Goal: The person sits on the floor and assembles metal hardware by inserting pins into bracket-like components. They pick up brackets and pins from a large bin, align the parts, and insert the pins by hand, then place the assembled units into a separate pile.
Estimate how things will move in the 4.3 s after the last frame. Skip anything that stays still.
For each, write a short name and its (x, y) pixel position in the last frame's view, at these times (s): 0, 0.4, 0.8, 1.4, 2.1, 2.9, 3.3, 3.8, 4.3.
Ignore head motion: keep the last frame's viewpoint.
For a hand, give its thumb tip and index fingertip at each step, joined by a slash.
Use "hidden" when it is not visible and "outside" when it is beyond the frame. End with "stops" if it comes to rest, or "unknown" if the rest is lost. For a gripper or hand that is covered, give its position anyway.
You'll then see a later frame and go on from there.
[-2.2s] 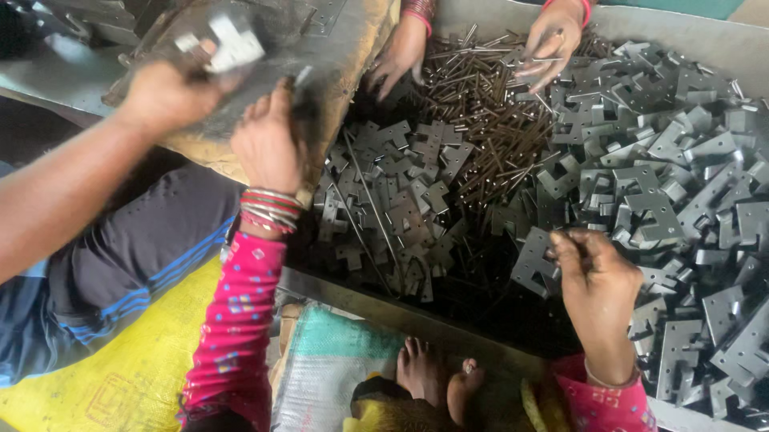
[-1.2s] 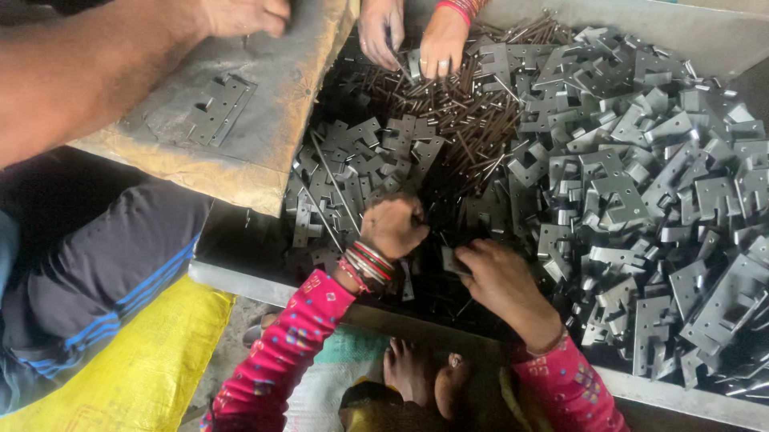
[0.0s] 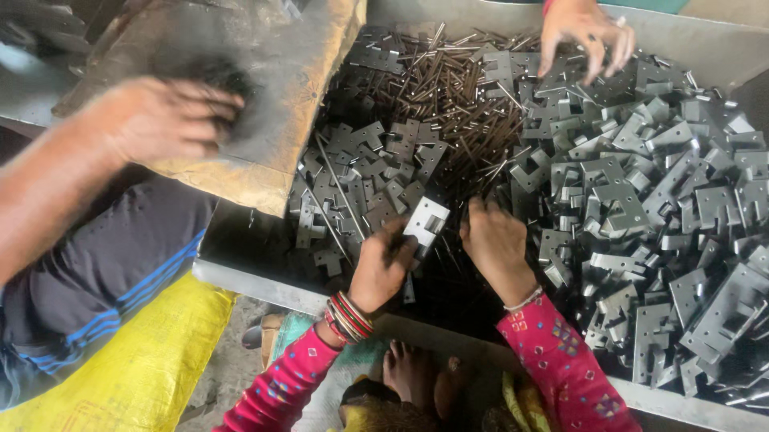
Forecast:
large steel hinge leaf: (425, 224) (372, 167) (228, 94) (221, 113) (221, 113) hidden hidden hidden hidden
small steel hinge leaf: (423, 222) (372, 167) (228, 94) (221, 113) (221, 113) hidden hidden hidden hidden
large steel hinge leaf: hidden (515, 210) (563, 195) (443, 231) (430, 235) (409, 209) (241, 80) (233, 112) hidden
small steel hinge leaf: hidden hidden hidden hidden (381, 193) (409, 209) (241, 80) (233, 112) hidden
large steel hinge leaf: hidden hidden hidden hidden hidden hidden (604, 179) (604, 173) (446, 216)
left hand: (412, 244)/(413, 224) (355, 197)/(356, 174) (220, 112)/(199, 77) (393, 232)/(406, 220) (368, 203)/(376, 190) (401, 236)/(393, 205) (230, 115)/(227, 90) (379, 206)/(381, 200) (382, 216)/(384, 213)
right hand: (466, 221)/(474, 202) (550, 205)/(553, 192) (601, 228)/(594, 194) (463, 244)/(453, 228) (438, 250)/(439, 230) (502, 209)/(525, 193) (600, 201)/(615, 194) (638, 199)/(629, 189) (437, 225)/(448, 224)

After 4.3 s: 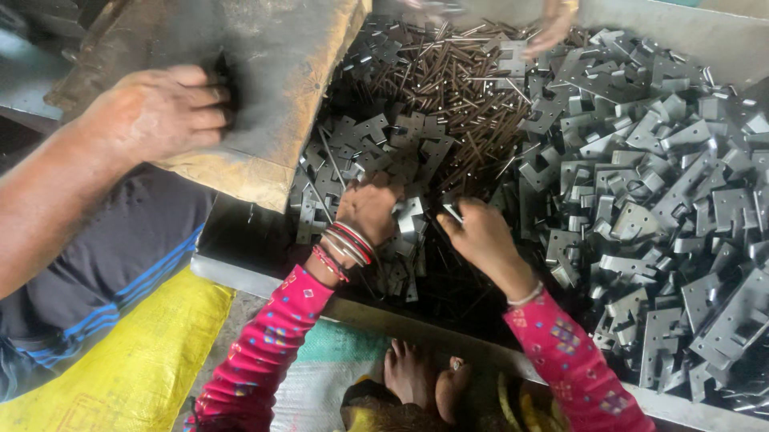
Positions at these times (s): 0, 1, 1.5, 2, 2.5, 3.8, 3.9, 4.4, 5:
large steel hinge leaf: (452, 214) (391, 170) (229, 96) (165, 88) stops
large steel hinge leaf: hidden hidden (503, 203) (510, 205) (582, 205) (422, 196) (410, 200) (253, 73) (226, 108)
small steel hinge leaf: hidden hidden hidden hidden (375, 168) (422, 196) (410, 200) (253, 73) (226, 108)
large steel hinge leaf: hidden hidden hidden hidden hidden hidden hidden (501, 201) (530, 216)
left hand: (386, 211)/(387, 208) (374, 204)/(372, 181) (294, 126)/(267, 99) (413, 218)/(410, 179) (378, 167)/(372, 158) (413, 226)/(408, 195) (403, 223)/(400, 195) (235, 123)/(237, 74) (368, 199)/(386, 183)
right hand: (442, 223)/(453, 222) (460, 230)/(477, 211) (495, 229)/(512, 220) (509, 217)/(519, 211) (571, 182)/(552, 169) (438, 235)/(461, 204) (469, 234)/(490, 210) (520, 202)/(531, 201) (570, 179)/(537, 172)

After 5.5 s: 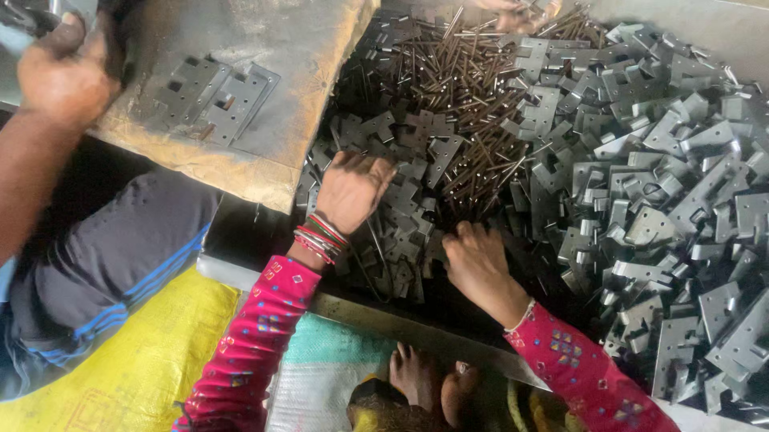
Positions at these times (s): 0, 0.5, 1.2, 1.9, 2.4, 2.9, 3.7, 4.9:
large steel hinge leaf: (435, 250) (519, 223) (186, 38) (191, 96) stops
small steel hinge leaf: hidden (366, 169) (186, 38) (191, 96) stops
large steel hinge leaf: hidden hidden (510, 200) (508, 224) (585, 201) (470, 242) (444, 211) (277, 14)
small steel hinge leaf: hidden hidden hidden hidden (405, 175) (401, 203) (444, 211) (277, 14)
left hand: (388, 176)/(381, 173) (365, 168)/(370, 164) (168, 79)/(165, 52) (396, 220)/(403, 198) (388, 189)/(390, 172) (386, 195)/(387, 185) (431, 238)/(431, 202) (265, 51)/(267, 26)
right hand: (443, 260)/(452, 246) (507, 203)/(492, 199) (488, 243)/(498, 225) (519, 212)/(525, 212) (587, 208)/(585, 179) (481, 261)/(476, 238) (489, 240)/(500, 225) (597, 231)/(625, 218)

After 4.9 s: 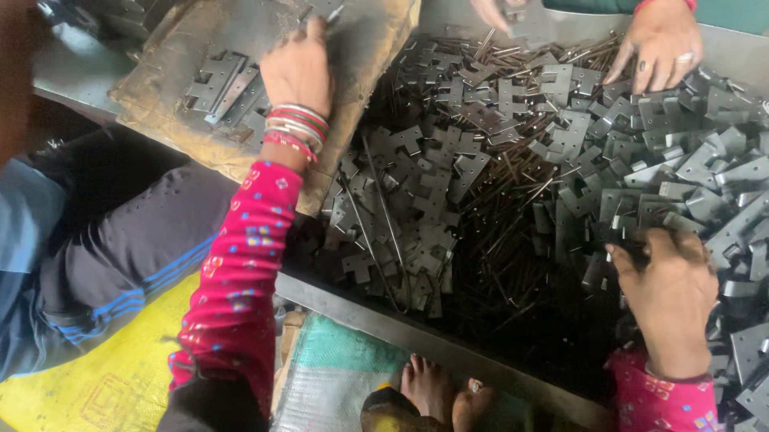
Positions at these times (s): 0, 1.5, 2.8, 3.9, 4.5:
large steel hinge leaf: (330, 17) (329, 53) (329, 53) hidden hidden
small steel hinge leaf: (330, 17) (329, 53) (329, 53) hidden hidden
large steel hinge leaf: hidden hidden (479, 254) (438, 210) (382, 44)
small steel hinge leaf: hidden hidden (432, 213) (438, 210) (382, 44)
left hand: (312, 51)/(317, 28) (463, 243)/(472, 222) (428, 207)/(432, 203) (422, 216)/(439, 198) (346, 90)/(358, 67)
right hand: (622, 250)/(651, 239) (580, 259)/(570, 242) (490, 268)/(492, 254) (519, 271)/(522, 257) (489, 263)/(484, 270)

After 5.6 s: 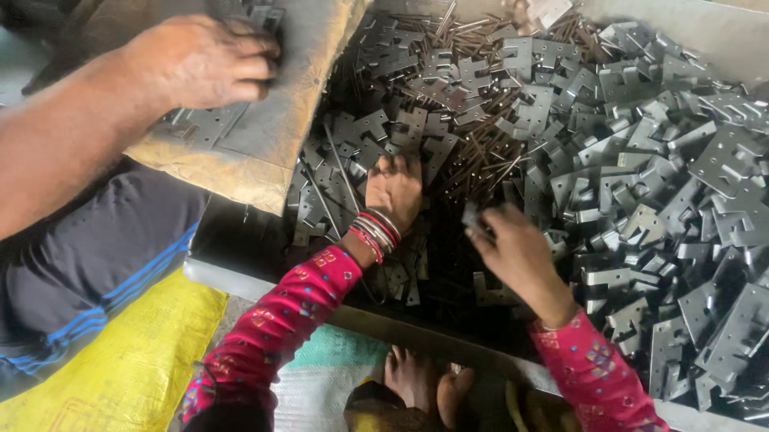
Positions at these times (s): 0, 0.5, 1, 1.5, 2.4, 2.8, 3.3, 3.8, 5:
large steel hinge leaf: (473, 220) (477, 226) (519, 217) (426, 195) (316, 116) (231, 76) (222, 104) stops
small steel hinge leaf: hidden (405, 161) (450, 194) (427, 196) (320, 118) (236, 76) (222, 102) stops
large steel hinge leaf: hidden hidden hidden hidden (490, 253) (452, 273) (494, 256) (512, 264) (506, 259)
left hand: (415, 186)/(407, 164) (389, 158)/(391, 151) (462, 216)/(458, 197) (415, 223)/(419, 197) (296, 158)/(301, 117) (224, 113)/(215, 76) (390, 223)/(399, 209) (418, 210)/(404, 194) (444, 253)/(450, 221)
right hand: (472, 233)/(482, 220) (481, 247)/(485, 229) (503, 204)/(488, 197) (488, 301)/(475, 266) (478, 218)/(459, 237) (471, 286)/(470, 276) (471, 259)/(475, 260) (492, 248)/(483, 244) (500, 239)/(479, 227)

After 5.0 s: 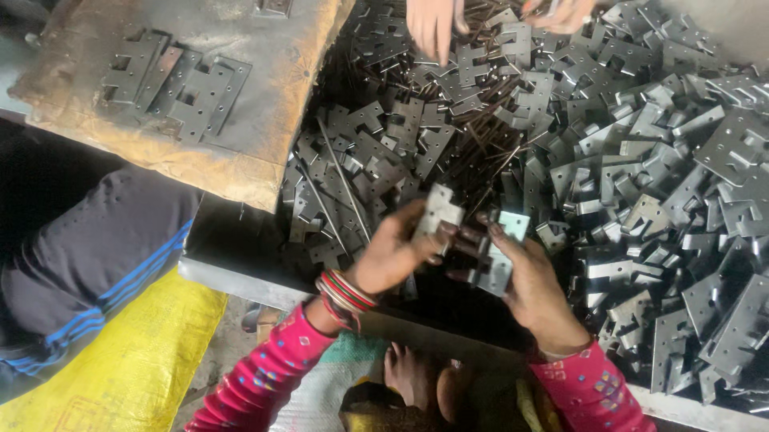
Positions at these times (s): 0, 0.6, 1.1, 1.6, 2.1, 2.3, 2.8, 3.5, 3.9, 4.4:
large steel hinge leaf: (502, 252) (435, 226) (264, 9) (246, 35) hidden hidden hidden hidden hidden hidden
small steel hinge leaf: (437, 218) (435, 226) (264, 9) (246, 35) hidden hidden hidden hidden hidden hidden
large steel hinge leaf: hidden (506, 249) (499, 246) (568, 242) (473, 248) (467, 252) (573, 214) (423, 200) (258, 12) (239, 26)
small steel hinge leaf: hidden hidden hidden hidden hidden hidden (405, 171) (423, 200) (258, 12) (239, 26)
left hand: (437, 248)/(443, 214) (417, 246)/(421, 211) (246, 41)/(240, 18) (373, 140)/(366, 123) (407, 208)/(397, 190) (414, 208)/(400, 181) (385, 161)/(393, 165) (411, 225)/(410, 193) (246, 58)/(241, 16) (393, 173)/(392, 159)
right hand: (495, 231)/(474, 220) (509, 254)/(526, 255) (514, 243)/(521, 236) (591, 213)/(573, 223) (480, 266)/(478, 240) (486, 266)/(477, 246) (580, 190)/(564, 188) (461, 230)/(483, 191) (512, 235)/(520, 197) (539, 196)/(539, 192)

